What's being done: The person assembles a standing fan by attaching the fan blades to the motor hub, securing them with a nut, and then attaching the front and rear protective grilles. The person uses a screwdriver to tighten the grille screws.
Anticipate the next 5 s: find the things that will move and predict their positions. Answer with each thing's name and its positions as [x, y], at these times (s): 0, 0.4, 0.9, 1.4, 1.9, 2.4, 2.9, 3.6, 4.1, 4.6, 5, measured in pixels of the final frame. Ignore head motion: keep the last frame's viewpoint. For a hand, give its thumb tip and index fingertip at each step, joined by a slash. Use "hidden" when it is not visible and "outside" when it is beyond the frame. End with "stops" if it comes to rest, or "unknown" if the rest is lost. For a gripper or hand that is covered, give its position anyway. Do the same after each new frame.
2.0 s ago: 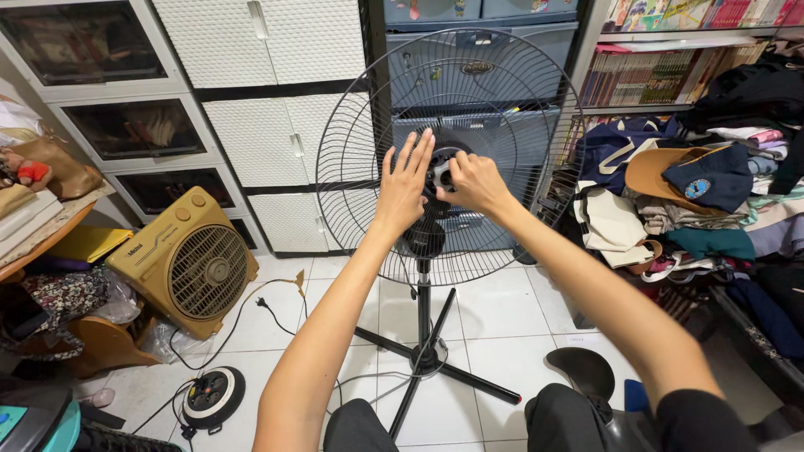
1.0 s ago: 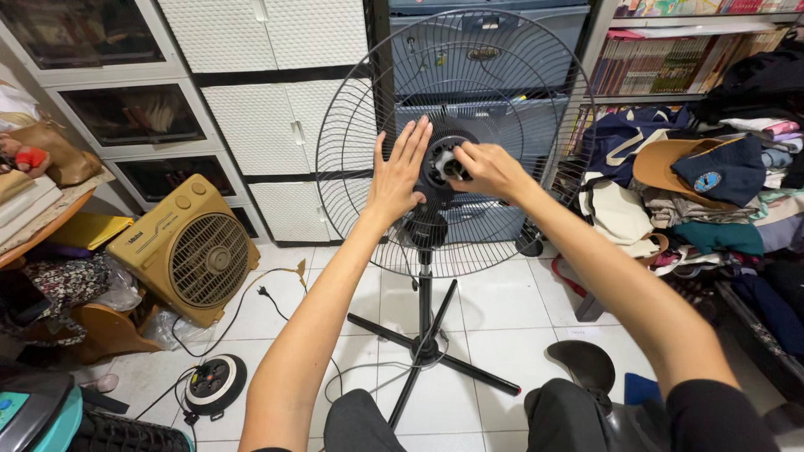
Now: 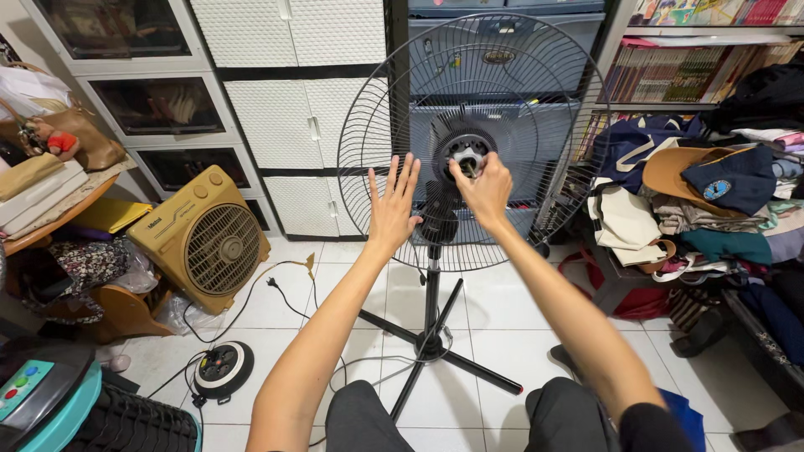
right hand: [451, 161]/[478, 169] [455, 174]/[478, 158] [453, 172]/[490, 152] [463, 176]/[474, 153] [452, 162]/[478, 168] [451, 180]/[483, 167] [465, 185]/[469, 154] [455, 180]/[483, 165] [454, 176]/[485, 166] [460, 188]/[489, 161] [484, 192]/[500, 160]

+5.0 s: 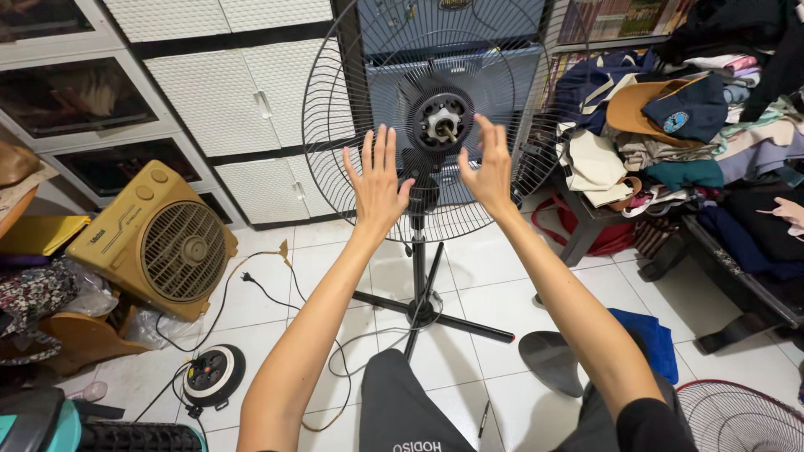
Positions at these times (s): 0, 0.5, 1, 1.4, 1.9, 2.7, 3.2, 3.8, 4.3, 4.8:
dark three-blade fan propeller: [578, 370] [578, 370] [578, 370] [578, 370] [578, 370] [670, 277] [653, 239] [669, 247] [697, 233] [645, 206]
left hand: [413, 181]/[390, 129] [413, 177]/[387, 130] [480, 276]/[477, 250] [537, 338]/[535, 318] [542, 387]/[537, 362] [527, 327]/[517, 330] [523, 297]/[525, 293] [574, 317]/[575, 312] [545, 331]/[529, 316] [549, 302]/[544, 297]
right hand: [465, 150]/[478, 114] [464, 152]/[476, 118] [594, 317]/[614, 316] [582, 407]/[603, 416] [566, 398]/[572, 402] [602, 350]/[600, 357] [594, 364]/[598, 366] [591, 362]/[599, 352] [702, 374]/[705, 378] [668, 348]/[676, 349]

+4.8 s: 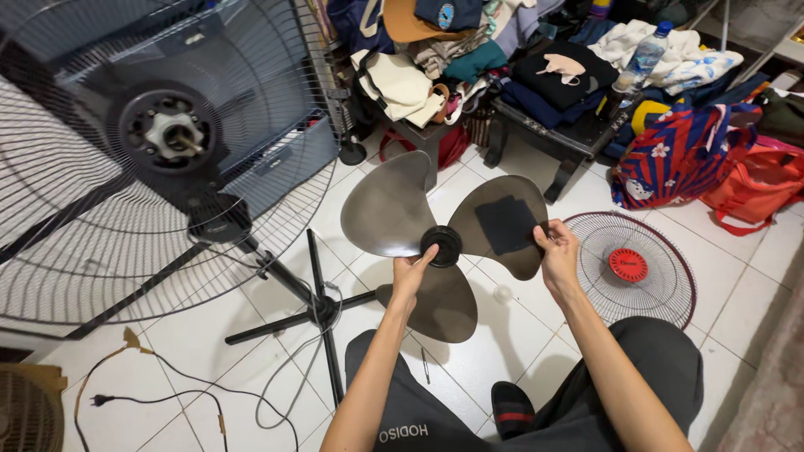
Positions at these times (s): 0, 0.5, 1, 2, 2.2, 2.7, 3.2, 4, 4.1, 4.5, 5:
dark three-blade fan propeller: [440, 246] [434, 229] [396, 200] hidden hidden hidden outside [361, 49] [356, 46] [357, 57] [368, 47]
left hand: [436, 246]/[431, 243] [437, 232]/[417, 243] [380, 235]/[356, 225] unknown
right hand: [534, 228]/[539, 225] [443, 230]/[445, 204] [406, 198]/[402, 172] unknown

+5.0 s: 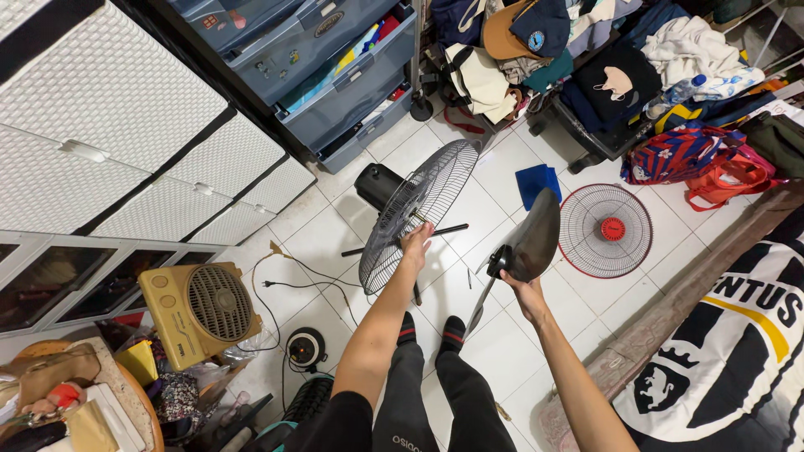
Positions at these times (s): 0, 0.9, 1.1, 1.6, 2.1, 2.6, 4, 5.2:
dark three-blade fan propeller: [502, 261] [640, 264] [661, 275] [592, 270] [480, 249] [444, 235] [435, 217] [418, 207]
left hand: [429, 225]/[429, 226] [599, 262]/[600, 239] [611, 264]/[610, 246] [529, 263]/[530, 239] [391, 245]/[373, 202] [388, 256]/[379, 205] [371, 204]/[394, 163] [374, 210]/[394, 166]
right hand: [500, 273]/[516, 251] [635, 259]/[613, 247] [640, 252]/[614, 244] [578, 254]/[575, 244] [484, 255]/[490, 238] [449, 242]/[462, 231] [441, 227]/[450, 219] [427, 218]/[435, 210]

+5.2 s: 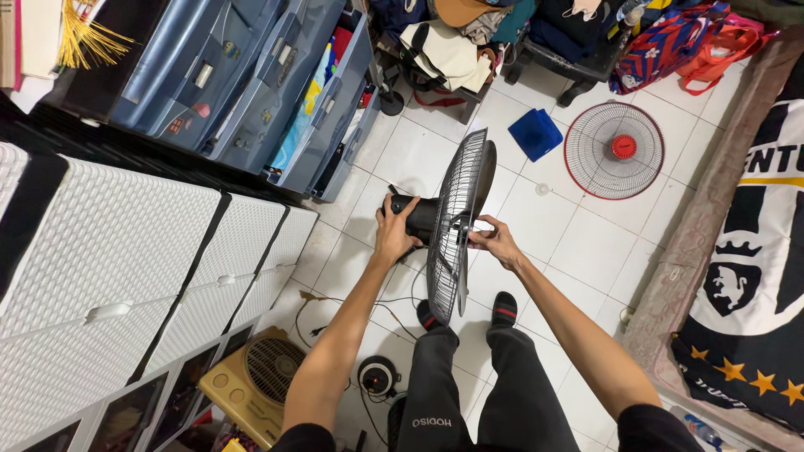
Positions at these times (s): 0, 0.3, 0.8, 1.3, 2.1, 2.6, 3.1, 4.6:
dark three-blade fan propeller: [462, 230] [462, 227] [461, 229] [464, 233] [488, 246] [499, 253] [498, 257] [468, 223]
left hand: [417, 249]/[418, 197] [417, 247]/[419, 196] [417, 248]/[417, 198] [421, 249]/[420, 196] [487, 285]/[465, 249] [484, 297]/[463, 284] [492, 318]/[480, 291] [500, 262]/[479, 279]
right hand: [470, 232]/[471, 218] [469, 232]/[470, 218] [467, 232]/[468, 219] [472, 235]/[475, 218] [514, 232]/[516, 193] [538, 214]/[508, 194] [543, 201]/[507, 190] [510, 226]/[503, 212]

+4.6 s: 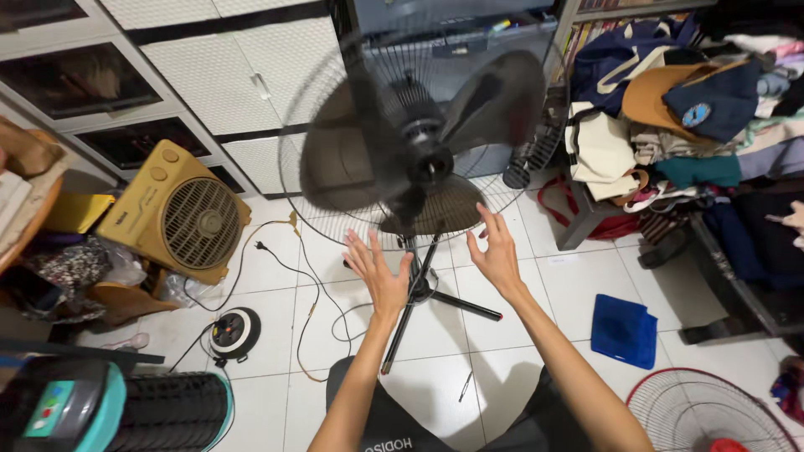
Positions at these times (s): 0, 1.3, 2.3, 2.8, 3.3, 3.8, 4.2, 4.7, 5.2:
dark three-blade fan propeller: [431, 163] [436, 144] [441, 162] stops
translucent plastic blade cap nut: [566, 369] [566, 369] [566, 369] [566, 369] [566, 369] [549, 374] [576, 307] [545, 299] [516, 283]
left hand: [413, 253]/[370, 227] [412, 163]/[389, 150] [455, 267]/[456, 269] [523, 313]/[523, 307] [544, 351]/[541, 344] [531, 344]/[529, 337] [544, 301]/[548, 293] [528, 296]/[536, 285] [504, 287]/[509, 278]
right hand: [468, 234]/[478, 203] [444, 152]/[450, 146] [513, 262]/[523, 273] [571, 333]/[585, 321] [575, 400]/[594, 377] [543, 382]/[545, 366] [586, 319]/[577, 302] [559, 318]/[546, 286] [509, 308]/[527, 267]

